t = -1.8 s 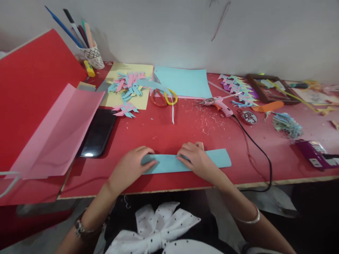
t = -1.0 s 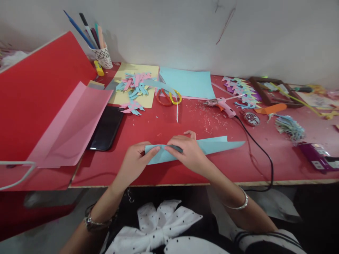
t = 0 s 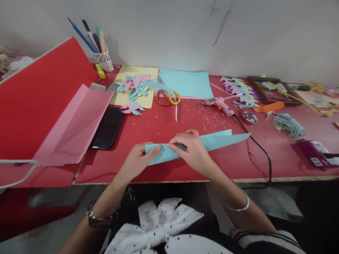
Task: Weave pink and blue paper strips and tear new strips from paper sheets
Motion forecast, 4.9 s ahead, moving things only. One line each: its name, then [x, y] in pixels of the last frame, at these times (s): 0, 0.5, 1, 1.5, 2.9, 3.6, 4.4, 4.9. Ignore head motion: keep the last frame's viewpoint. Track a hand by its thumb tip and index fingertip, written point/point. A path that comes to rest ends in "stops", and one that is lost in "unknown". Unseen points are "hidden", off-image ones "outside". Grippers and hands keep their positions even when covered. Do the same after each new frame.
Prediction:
folded light blue paper strip: [192, 147] [192, 146] [184, 149] [189, 148] [151, 153] [155, 149] [152, 152] [156, 151]
left hand: [160, 147]/[151, 158] [161, 146]/[153, 159] [158, 147]/[152, 158] [161, 147]/[156, 149] [168, 145]/[159, 148] [164, 143]/[155, 146] [172, 142]/[162, 147] [177, 140]/[167, 146]
right hand: [167, 144]/[170, 150] [166, 143]/[167, 148] [172, 145]/[173, 149] [167, 146]/[169, 150] [186, 141]/[187, 146] [197, 140]/[198, 145] [202, 134]/[203, 141] [204, 134]/[201, 138]

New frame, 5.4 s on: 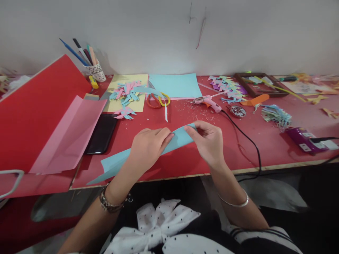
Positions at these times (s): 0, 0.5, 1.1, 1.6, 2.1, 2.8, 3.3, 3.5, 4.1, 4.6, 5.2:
folded light blue paper strip: [148, 150] [148, 150] [157, 149] [167, 150] [172, 152] [180, 150] [180, 151] [179, 151] [184, 149] [184, 150] [188, 148]
left hand: [172, 134]/[164, 142] [172, 135]/[163, 143] [159, 141]/[155, 147] [164, 145]/[158, 150] [160, 147]/[153, 153] [154, 152]/[145, 158] [154, 151]/[148, 157] [160, 150]/[156, 152] [162, 151]/[156, 153] [157, 151]/[152, 156] [149, 150]/[139, 160]
right hand: [186, 128]/[186, 133] [190, 125]/[186, 131] [198, 126]/[194, 122] [176, 140]/[178, 145] [170, 145]/[172, 149] [178, 142]/[180, 148] [178, 142]/[179, 148] [175, 144]/[176, 149] [170, 144]/[172, 149] [167, 147]/[170, 150] [172, 144]/[174, 149]

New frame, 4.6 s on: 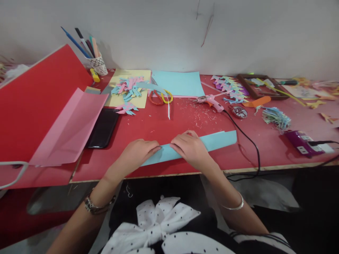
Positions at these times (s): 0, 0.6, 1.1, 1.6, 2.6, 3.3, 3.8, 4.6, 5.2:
folded light blue paper strip: [186, 147] [191, 146] [190, 147] [175, 149] [167, 148] [169, 147] [173, 148] [183, 145] [181, 147]
left hand: [159, 148]/[154, 153] [152, 146]/[141, 155] [154, 146]/[148, 155] [156, 146]/[152, 152] [161, 144]/[154, 149] [162, 142]/[155, 146] [168, 145]/[157, 147] [156, 146]/[149, 150] [153, 145]/[144, 153]
right hand: [170, 144]/[172, 147] [175, 142]/[176, 147] [171, 144]/[173, 149] [173, 144]/[171, 142] [176, 141]/[173, 145] [181, 137]/[181, 144] [175, 139]/[175, 144] [174, 140]/[175, 145] [172, 142]/[175, 146]

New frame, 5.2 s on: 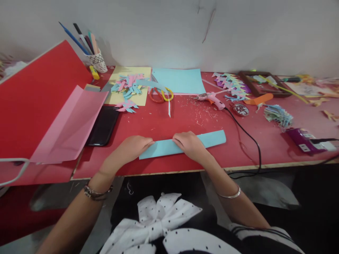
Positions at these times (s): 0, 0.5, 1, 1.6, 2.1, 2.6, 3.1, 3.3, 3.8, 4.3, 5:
folded light blue paper strip: [181, 145] [177, 144] [181, 143] [181, 144] [177, 146] [159, 148] [154, 149] [154, 149] [154, 146] stops
left hand: [153, 143]/[145, 151] [150, 141]/[146, 144] [168, 173]/[172, 151] [139, 175]/[142, 159] [164, 143]/[164, 144] [163, 142]/[160, 146] [162, 143]/[160, 148] [164, 142]/[160, 145] [161, 140]/[162, 142] [160, 136]/[158, 137] [171, 150]/[171, 138]
right hand: [173, 139]/[175, 144] [171, 140]/[173, 141] [171, 140]/[173, 141] [174, 140]/[175, 141] [170, 140]/[173, 144] [180, 139]/[183, 144] [184, 139]/[187, 144] [184, 136]/[185, 139] [164, 169]/[166, 148] [185, 159]/[182, 145] [179, 143]/[176, 142]

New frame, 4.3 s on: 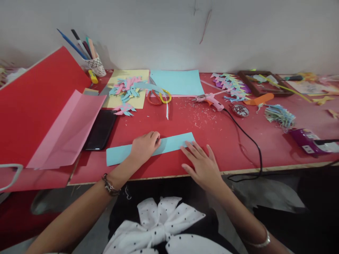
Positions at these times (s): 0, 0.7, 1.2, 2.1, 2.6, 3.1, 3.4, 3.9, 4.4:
folded light blue paper strip: [151, 148] [151, 148] [144, 140] [163, 146] [164, 151] [138, 146] [157, 147] [148, 151] [169, 142]
left hand: [157, 140]/[155, 140] [168, 154]/[169, 141] [167, 137]/[162, 141] [148, 139]/[151, 133] [162, 142]/[152, 152] [133, 141]/[129, 149] [144, 142]/[141, 149] [136, 139]/[136, 146] [139, 129]/[142, 126]
right hand: [183, 163]/[180, 148] [176, 147]/[174, 146] [173, 137]/[175, 141] [184, 139]/[186, 144] [169, 140]/[169, 147] [206, 122]/[203, 128] [168, 137]/[170, 143] [170, 137]/[175, 145] [180, 135]/[185, 141]

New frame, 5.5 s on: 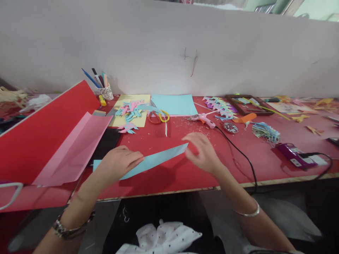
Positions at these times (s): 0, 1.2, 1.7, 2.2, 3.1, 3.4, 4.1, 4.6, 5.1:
folded light blue paper strip: [144, 163] [160, 162] [154, 162] [187, 149] [179, 159] [178, 158] [174, 153] [176, 158] [173, 157]
left hand: [141, 157]/[135, 163] [133, 156]/[130, 165] [136, 158]/[131, 168] [112, 150]/[111, 160] [156, 161]/[157, 150] [157, 157]/[156, 151] [153, 166]/[158, 164] [147, 171]/[155, 168] [153, 168]/[146, 172]
right hand: [188, 148]/[185, 148] [180, 150]/[185, 155] [167, 157]/[166, 152] [188, 150]/[186, 154] [180, 159]/[179, 155] [180, 152]/[183, 157] [174, 160]/[168, 159] [174, 167]/[173, 171] [169, 164]/[174, 165]

